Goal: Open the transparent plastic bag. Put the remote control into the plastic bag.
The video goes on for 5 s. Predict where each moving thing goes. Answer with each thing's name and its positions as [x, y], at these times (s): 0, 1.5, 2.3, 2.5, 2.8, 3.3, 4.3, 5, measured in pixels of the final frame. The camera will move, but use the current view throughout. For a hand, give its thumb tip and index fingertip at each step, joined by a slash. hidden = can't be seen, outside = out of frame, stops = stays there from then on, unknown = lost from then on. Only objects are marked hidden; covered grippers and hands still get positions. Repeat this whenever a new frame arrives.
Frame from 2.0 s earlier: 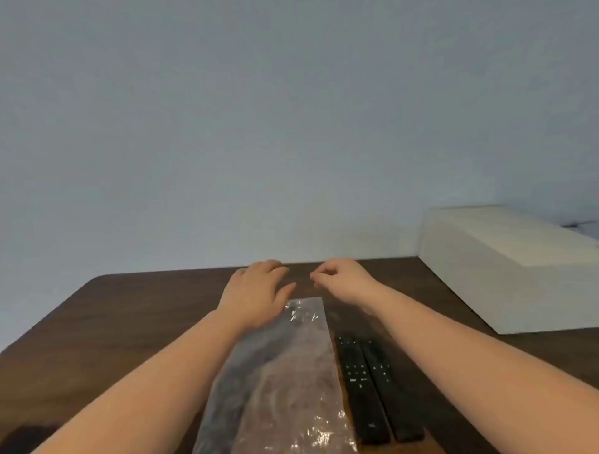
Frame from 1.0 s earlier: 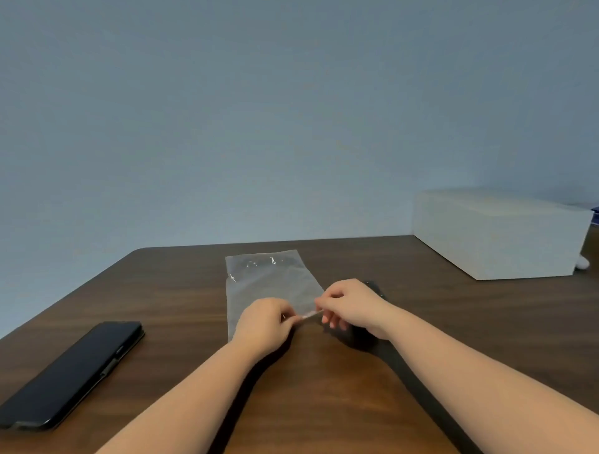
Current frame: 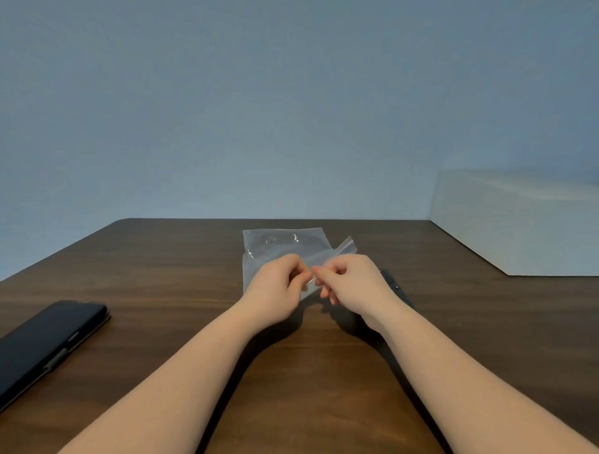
transparent plastic zip bag: [288, 251] [297, 252] [297, 252] [288, 255] [267, 247] [305, 254] [311, 259] [312, 257]
black remote control: [366, 322] [366, 322] [375, 236] [343, 214] [304, 268] [319, 285] [305, 265] [295, 249]
left hand: [309, 270]/[306, 281] [249, 260]/[270, 236] [289, 260]/[288, 262] [280, 254]/[281, 257] [255, 248]/[256, 252] [317, 271]/[322, 271] [308, 271]/[311, 273] [294, 260]/[297, 274]
right hand: [315, 263]/[316, 286] [337, 257]/[354, 282] [377, 243]/[382, 231] [347, 233]/[346, 215] [317, 279]/[309, 266] [319, 295]/[314, 271] [311, 288]/[309, 291] [372, 242]/[378, 255]

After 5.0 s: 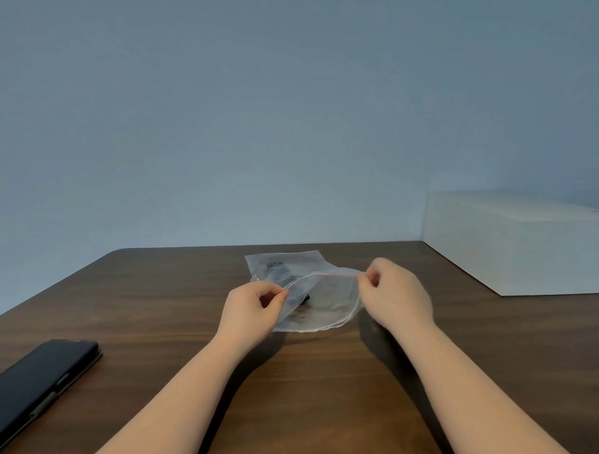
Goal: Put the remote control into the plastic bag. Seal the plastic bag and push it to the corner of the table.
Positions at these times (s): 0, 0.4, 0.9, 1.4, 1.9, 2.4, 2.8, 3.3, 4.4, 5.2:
transparent plastic zip bag: [305, 286] [306, 287] [303, 287] [303, 285] [300, 285] [304, 286] [304, 286] [301, 282] [297, 280] [298, 275]
black remote control: [386, 313] [379, 307] [366, 253] [326, 316] [328, 317] [348, 317] [331, 307] [320, 293] [305, 275] [305, 273]
left hand: [287, 290]/[290, 304] [286, 288]/[288, 301] [284, 291]/[286, 302] [289, 290]/[289, 302] [298, 297]/[299, 303] [298, 297]/[299, 304] [297, 298]/[297, 307] [296, 298]/[296, 305] [284, 327]/[303, 296] [290, 305]/[289, 307]
right hand: [363, 269]/[369, 282] [377, 320]/[380, 296] [355, 256]/[363, 217] [328, 324]/[309, 297] [318, 324]/[316, 298] [348, 346]/[335, 316] [331, 327]/[345, 321] [335, 312]/[339, 324] [330, 291]/[311, 283] [307, 289]/[301, 292]

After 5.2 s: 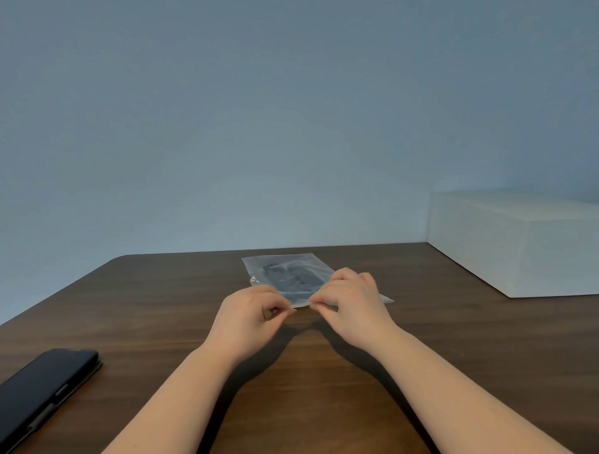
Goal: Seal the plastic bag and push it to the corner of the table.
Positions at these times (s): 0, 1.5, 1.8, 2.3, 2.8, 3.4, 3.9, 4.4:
left hand: [292, 310]/[292, 312] [291, 308]/[293, 311] [288, 307]/[290, 312] [279, 304]/[281, 308] [294, 327]/[293, 307] [288, 317]/[292, 319] [296, 318]/[302, 320] [288, 322]/[299, 324]
right hand: [309, 294]/[303, 297] [294, 303]/[289, 306] [303, 304]/[303, 310] [340, 292]/[338, 300] [334, 299]/[326, 302] [315, 303]/[311, 308] [307, 307]/[303, 306] [305, 313]/[305, 318]

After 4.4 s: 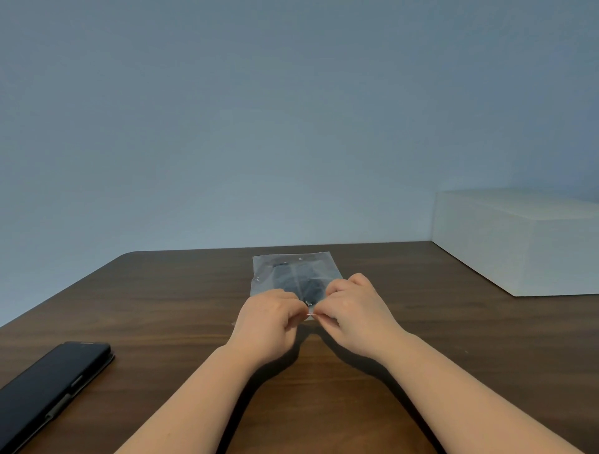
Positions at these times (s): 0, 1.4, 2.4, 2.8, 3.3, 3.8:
transparent plastic zip bag: [299, 283] [297, 295] [311, 302] [346, 294] [407, 274] [423, 262]
black remote control: [285, 280] [282, 285] [296, 288] [328, 281] [394, 263] [412, 255]
black remote control: [311, 284] [306, 286] [320, 289] [352, 282] [411, 264] [429, 255]
left hand: [294, 318]/[306, 321] [302, 340]/[300, 344] [294, 324]/[283, 322] [340, 312]/[320, 286] [404, 286]/[384, 266] [426, 273]/[407, 259]
right hand: [311, 309]/[311, 314] [347, 337]/[352, 349] [339, 335]/[337, 309] [379, 321]/[373, 298] [440, 294]/[433, 281] [463, 282]/[461, 283]

